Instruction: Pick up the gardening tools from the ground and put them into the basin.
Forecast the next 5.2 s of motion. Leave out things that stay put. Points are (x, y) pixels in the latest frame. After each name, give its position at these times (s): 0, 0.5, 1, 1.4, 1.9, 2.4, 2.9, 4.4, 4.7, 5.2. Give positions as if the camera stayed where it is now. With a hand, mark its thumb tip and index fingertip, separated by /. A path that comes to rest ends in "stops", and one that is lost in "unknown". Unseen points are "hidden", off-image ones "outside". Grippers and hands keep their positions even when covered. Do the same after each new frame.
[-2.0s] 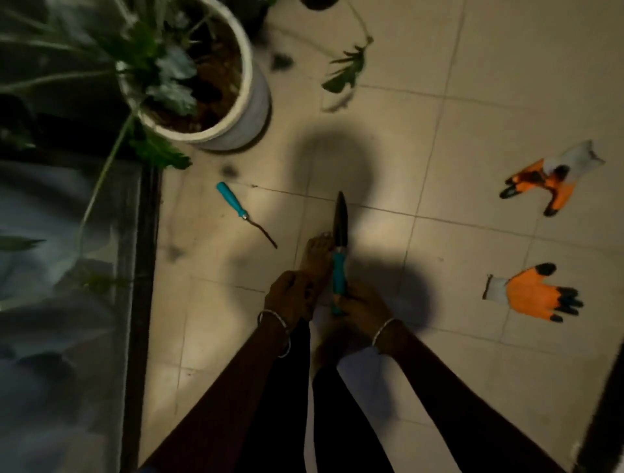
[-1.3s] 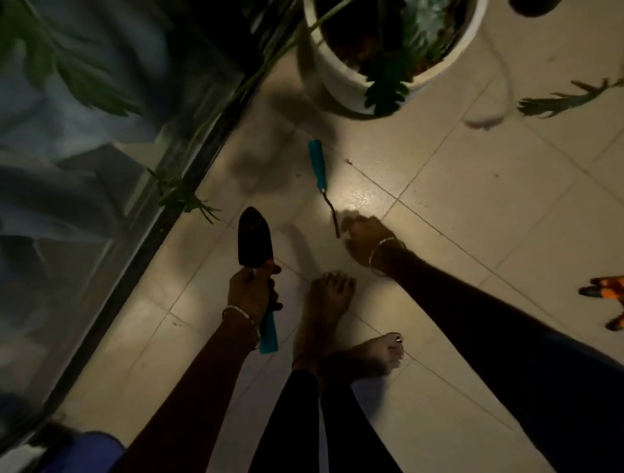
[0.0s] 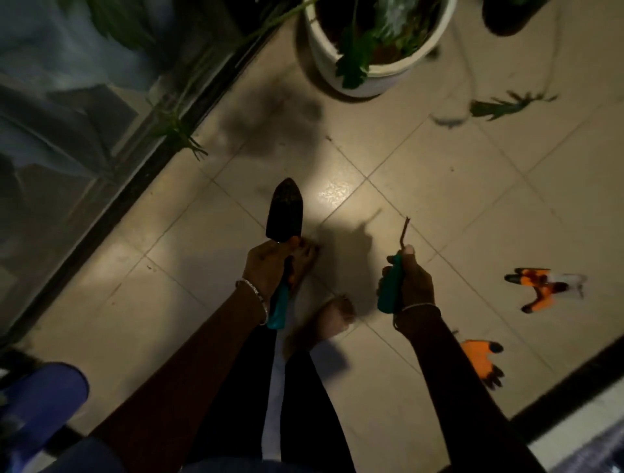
teal-handled garden trowel: (282, 252) hidden hidden hidden hidden hidden hidden outside outside outside
teal-handled thin weeder: (396, 263) hidden hidden hidden hidden hidden hidden outside outside outside

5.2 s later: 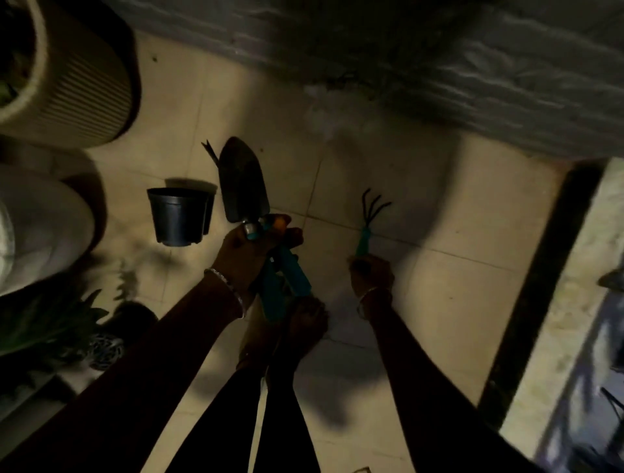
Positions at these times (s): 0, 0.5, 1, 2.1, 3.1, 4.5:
teal-handled three-prong hand rake: (367, 232) outside hidden hidden hidden hidden
right hand: (353, 263)/(349, 261) outside unknown

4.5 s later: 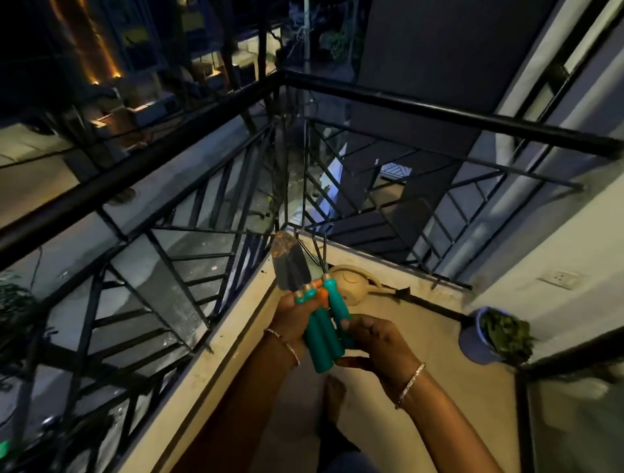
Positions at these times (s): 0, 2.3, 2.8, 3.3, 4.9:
teal-handled garden trowel: (301, 297) (289, 258) (290, 258) (291, 258) (294, 273)
teal-handled thin weeder: (318, 302) (291, 261) (293, 260) (294, 261) (310, 270)
teal-handled three-prong hand rake: (331, 286) (315, 271) (315, 274) stops
left hand: (326, 295)/(325, 284) (297, 256)/(298, 257) (299, 255)/(300, 258) (301, 256)/(300, 260) (298, 275)/(298, 276)
right hand: (344, 324)/(336, 324) (314, 269)/(315, 271) unknown

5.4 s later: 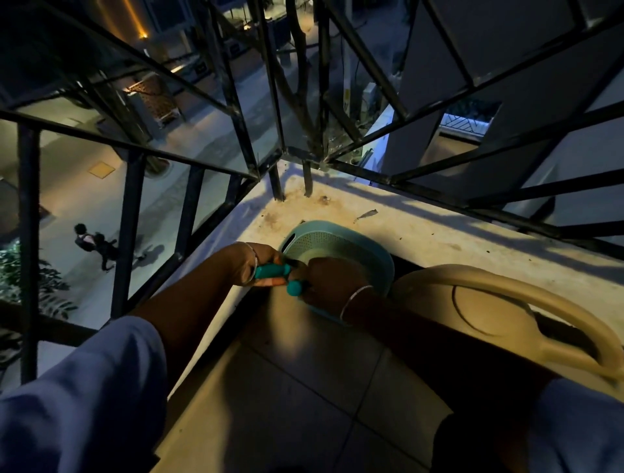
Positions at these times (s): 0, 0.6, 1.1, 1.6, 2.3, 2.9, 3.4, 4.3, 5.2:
teal-handled garden trowel: (276, 271) (286, 274) (286, 278) (290, 279) (287, 274) (292, 277) (292, 275) (293, 274) (299, 269)
left hand: (280, 270)/(283, 274) (285, 270)/(288, 275) (289, 275)/(288, 282) (290, 283)/(283, 291) (280, 275)/(279, 282) (283, 274)/(283, 285) (285, 277)/(285, 280) (288, 268)/(283, 279) (268, 243)/(258, 257)
right hand: (296, 286)/(295, 271) (298, 285)/(300, 291) (295, 287)/(300, 292) (363, 250)/(364, 242) (379, 247)/(374, 244) (376, 247)/(372, 244) (372, 250)/(369, 247) (370, 248)/(370, 246) (357, 263)/(350, 252)

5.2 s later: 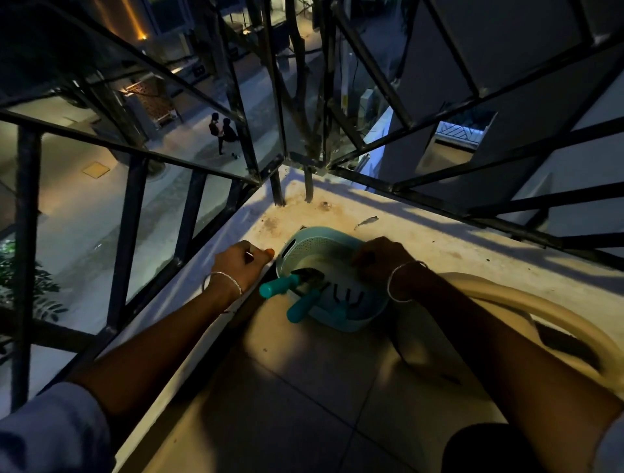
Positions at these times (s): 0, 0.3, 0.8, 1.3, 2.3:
left hand: (271, 250)/(260, 264) (290, 274)/(277, 266) (295, 256)/(282, 240) (290, 186)/(276, 201) unknown
right hand: (361, 271)/(354, 260) (352, 335)/(335, 301) (374, 268)/(370, 245) (435, 165)/(424, 157) unknown

